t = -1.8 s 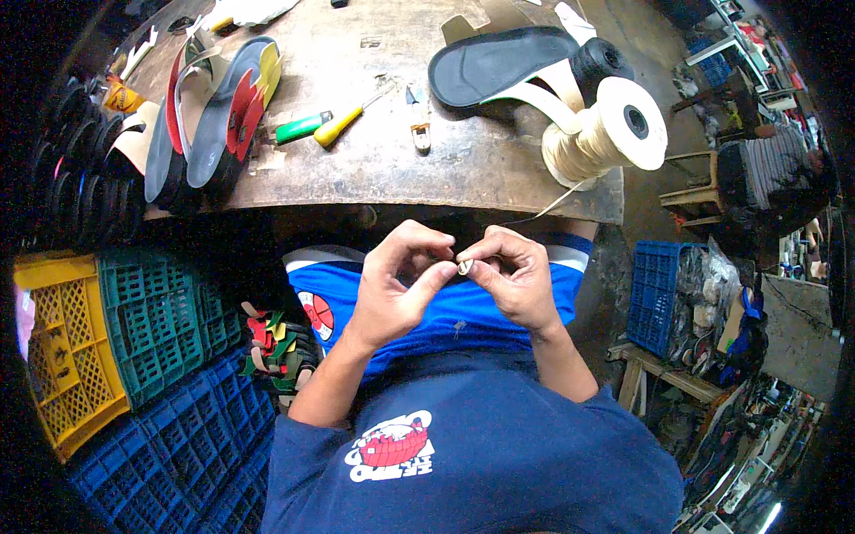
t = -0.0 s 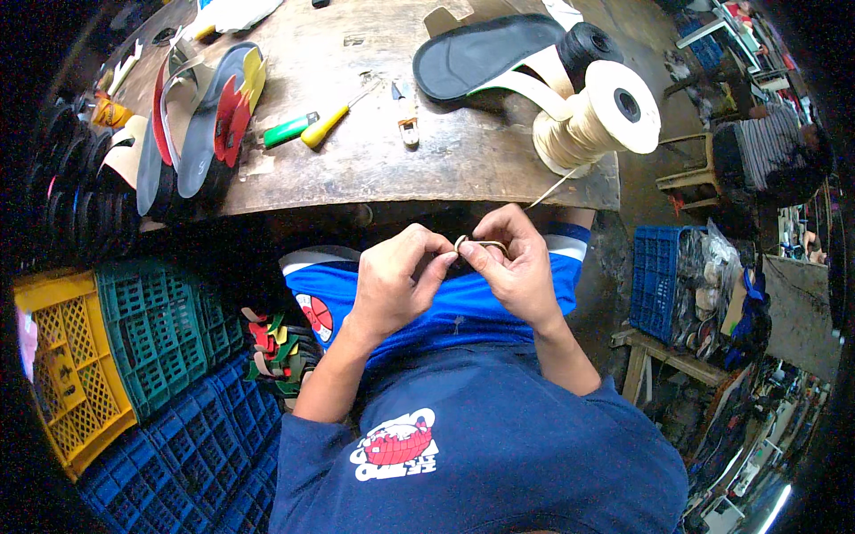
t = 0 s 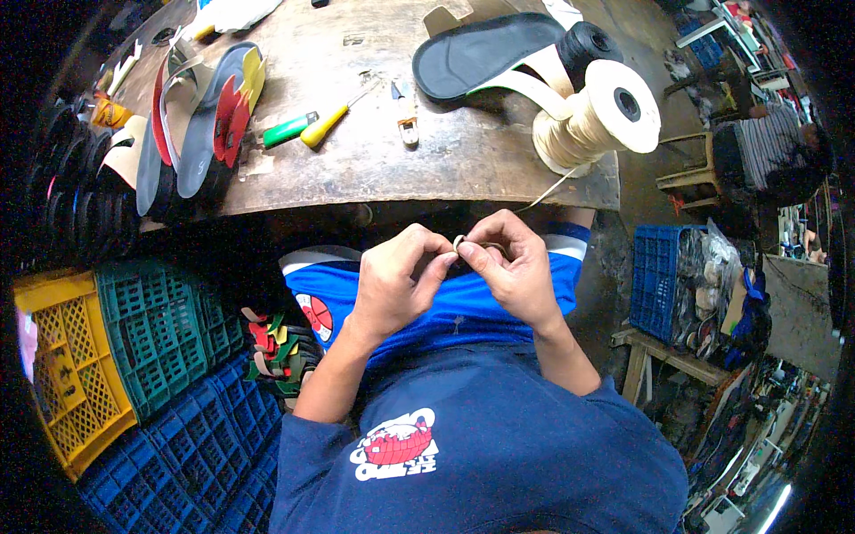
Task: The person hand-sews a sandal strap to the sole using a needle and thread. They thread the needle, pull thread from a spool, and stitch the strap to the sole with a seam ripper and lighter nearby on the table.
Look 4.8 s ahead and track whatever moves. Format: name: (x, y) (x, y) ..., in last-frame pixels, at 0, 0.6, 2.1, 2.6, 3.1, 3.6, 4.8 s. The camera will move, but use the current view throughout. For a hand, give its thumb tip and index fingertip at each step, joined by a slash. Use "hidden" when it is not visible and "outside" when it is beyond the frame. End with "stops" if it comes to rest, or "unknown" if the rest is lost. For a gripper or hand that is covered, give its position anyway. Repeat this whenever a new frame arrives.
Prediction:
beige thread strand: (484, 244) (446, 273) (500, 281) (515, 265) (513, 255) (514, 250) (491, 261)
left hand: (451, 256)/(444, 249) (424, 246)/(417, 249) (424, 350)/(417, 371) (442, 351)/(432, 361) (409, 277)/(411, 297) (460, 278)/(445, 270) (414, 277)/(415, 289)
right hand: (462, 247)/(462, 244) (459, 291)/(426, 244) (468, 370)/(458, 378) (458, 362)/(439, 370) (455, 318)/(434, 317) (458, 287)/(458, 282) (543, 227)/(528, 240)

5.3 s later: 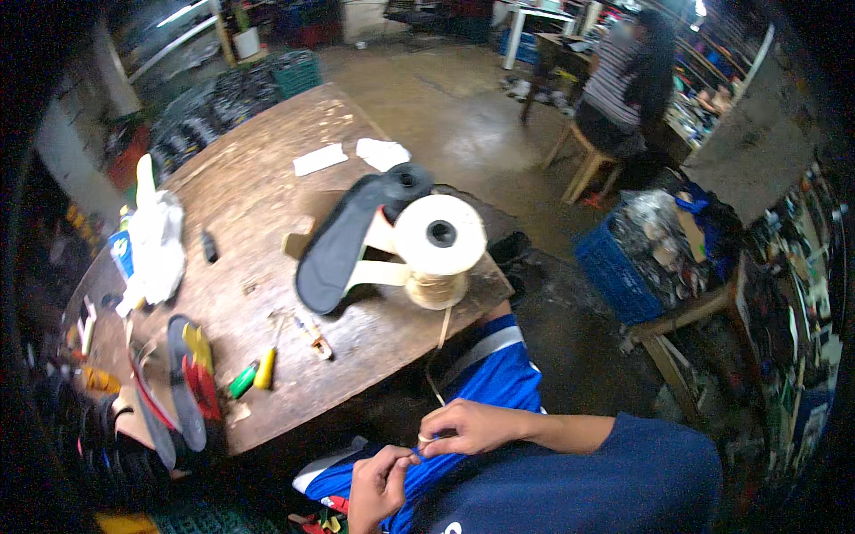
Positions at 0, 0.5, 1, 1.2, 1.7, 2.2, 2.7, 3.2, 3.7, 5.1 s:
beige thread strand: (438, 398) (444, 397) (455, 395) (447, 406) (461, 414) (471, 416) (476, 409) (475, 403) (490, 398) (435, 360)
left hand: (404, 459)/(412, 460) (404, 460)/(414, 459) (408, 470)/(412, 474) (407, 503)/(420, 512) (414, 487)/(423, 505) (447, 493)/(451, 511) (467, 506)/(460, 520) (467, 511)/(459, 526) (458, 522)/outside (445, 447)/(446, 440)
right hand: (428, 459)/(424, 450) (426, 462)/(422, 454) (428, 449)/(430, 445) (440, 471)/(442, 463) (457, 483)/(453, 478) (472, 491)/(467, 485) (466, 494)/(464, 489) (476, 500)/(471, 495) (488, 482)/(487, 484) (427, 388)/(428, 388)

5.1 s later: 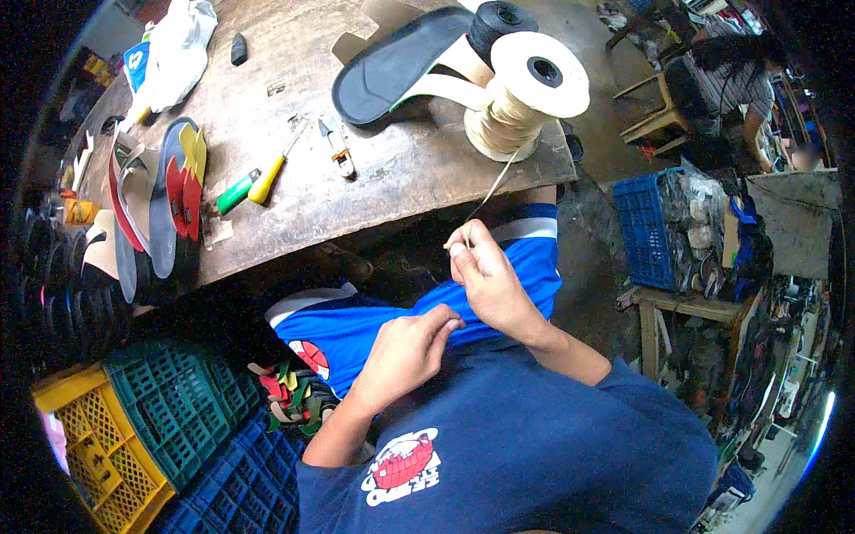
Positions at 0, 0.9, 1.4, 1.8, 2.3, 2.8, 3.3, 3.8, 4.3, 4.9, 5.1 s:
beige thread strand: (470, 218) (479, 226) (447, 276) (458, 246) (470, 249) (473, 246) (474, 250) (468, 239) (469, 251) (466, 239) (424, 282)
left hand: (447, 323)/(451, 314) (427, 268)/(421, 270) (376, 287)/(367, 288) (399, 293)/(385, 300) (397, 305)/(399, 299) (398, 310)/(392, 308) (396, 308)/(394, 311) (411, 289)/(408, 290) (402, 286)/(390, 295) (379, 299)/(367, 311) (377, 287)/(375, 283)
right hand: (450, 246)/(450, 247) (444, 264)/(440, 265) (486, 263)/(506, 207) (415, 310)/(416, 300) (414, 310)/(422, 307) (415, 312)/(420, 309) (402, 326)/(414, 320) (415, 272)/(414, 270) (396, 281)/(398, 271) (390, 315)/(384, 301) (400, 288)/(401, 277)

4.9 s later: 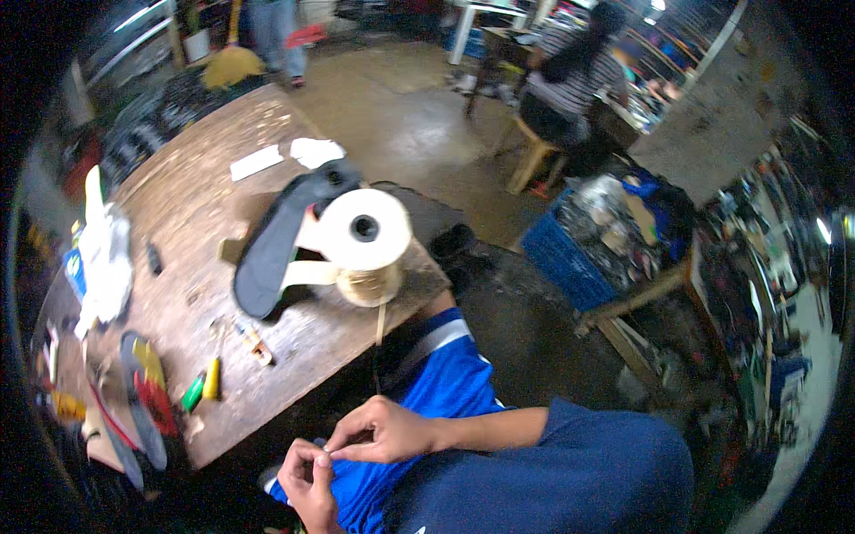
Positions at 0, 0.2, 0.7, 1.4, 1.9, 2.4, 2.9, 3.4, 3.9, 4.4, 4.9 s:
beige thread strand: (375, 380) (355, 426) (362, 410) (357, 403) (361, 386) (356, 389) (377, 381) (358, 409) (355, 378) (339, 411) (368, 426)
left hand: (328, 449)/(325, 461) (323, 441)/(321, 438) (336, 420)/(327, 422) (328, 423)/(325, 406) (335, 419)/(330, 419) (312, 418)/(317, 414) (380, 438)/(374, 432) (348, 458)/(361, 466) (352, 421)/(343, 419) (323, 429)/(321, 427) (351, 434)/(363, 433)
right hand: (340, 459)/(332, 450) (338, 437)/(336, 428) (338, 415)/(335, 410) (345, 409)/(347, 409) (350, 415)/(329, 406) (358, 429)/(344, 432) (400, 423)/(389, 427) (383, 457)/(379, 467) (354, 413)/(357, 410) (382, 438)/(382, 447) (375, 405)/(369, 410)

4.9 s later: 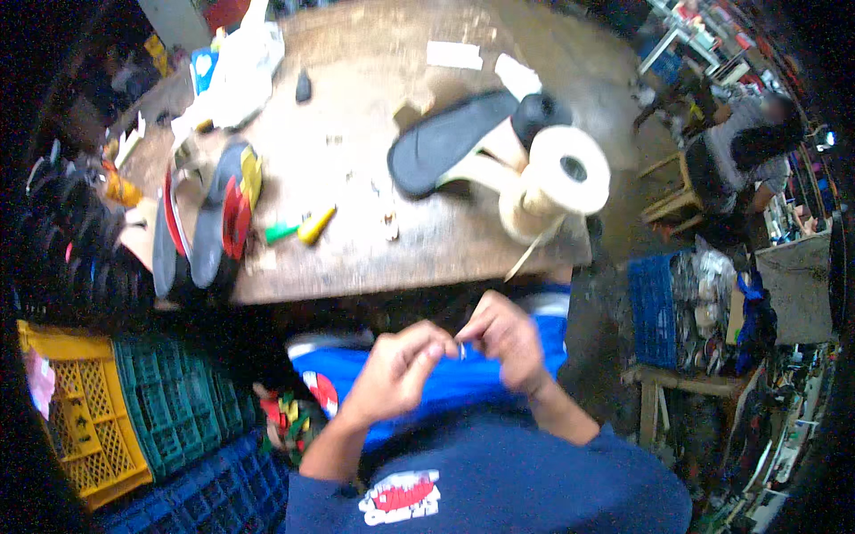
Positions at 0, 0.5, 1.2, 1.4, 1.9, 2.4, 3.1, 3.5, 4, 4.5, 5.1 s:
beige thread strand: (462, 347) (465, 299) (463, 343) (467, 334) (475, 327) (469, 333) (467, 346) (468, 325) (432, 316) (447, 352) (483, 326)
left hand: (438, 346)/(447, 352) (429, 342)/(438, 341) (444, 425)/(428, 448) (443, 400)/(432, 425) (439, 390)/(438, 414) (461, 419)/(444, 440) (450, 439)/(433, 457) (443, 355)/(440, 338) (370, 330)/(377, 336) (426, 352)/(423, 351) (449, 363)/(450, 362)
right hand: (491, 331)/(473, 333) (452, 352)/(454, 335) (471, 428)/(471, 418) (468, 402)/(465, 388) (474, 403)/(468, 387) (484, 418)/(481, 409) (489, 431)/(486, 424) (472, 326)/(465, 321) (474, 317)/(467, 330) (446, 359)/(441, 352) (467, 313)/(458, 303)

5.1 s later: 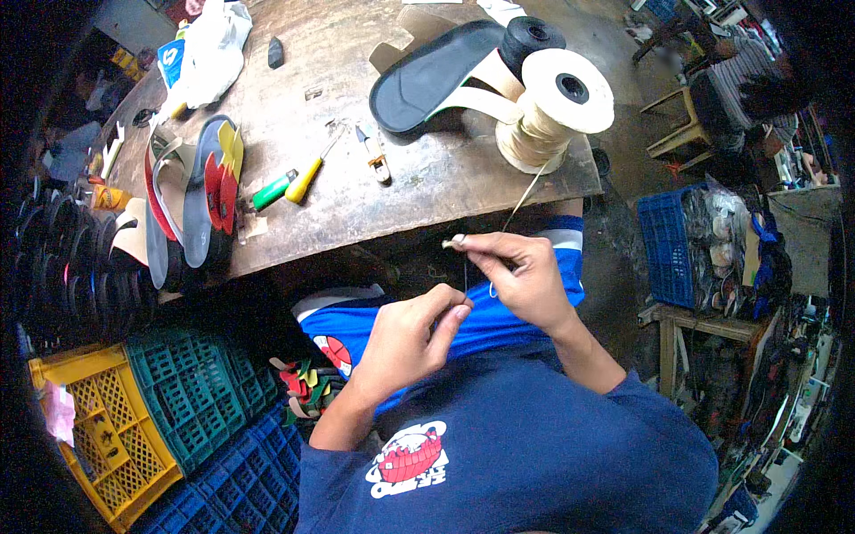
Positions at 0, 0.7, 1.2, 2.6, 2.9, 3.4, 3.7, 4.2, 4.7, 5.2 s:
beige thread strand: (492, 267) (481, 255) (463, 250) (472, 270) (487, 273) (471, 267) (481, 259) (470, 273) (478, 260) (505, 301)
left hand: (459, 310)/(460, 309) (436, 275)/(433, 240) (445, 284)/(453, 273) (473, 306)/(455, 235) (482, 278)/(480, 258) (457, 270)/(456, 282) (465, 276)/(464, 285) (327, 282)/(360, 303) (375, 362)/(394, 382) (434, 398)/(419, 439)
right hand: (473, 253)/(463, 244) (492, 240)/(485, 235) (467, 281)/(462, 273) (479, 276)/(477, 276) (479, 269)/(476, 263) (475, 269)/(469, 253) (480, 256)/(477, 249) (458, 327)/(455, 333) (509, 282)/(502, 288) (517, 400)/(490, 395)

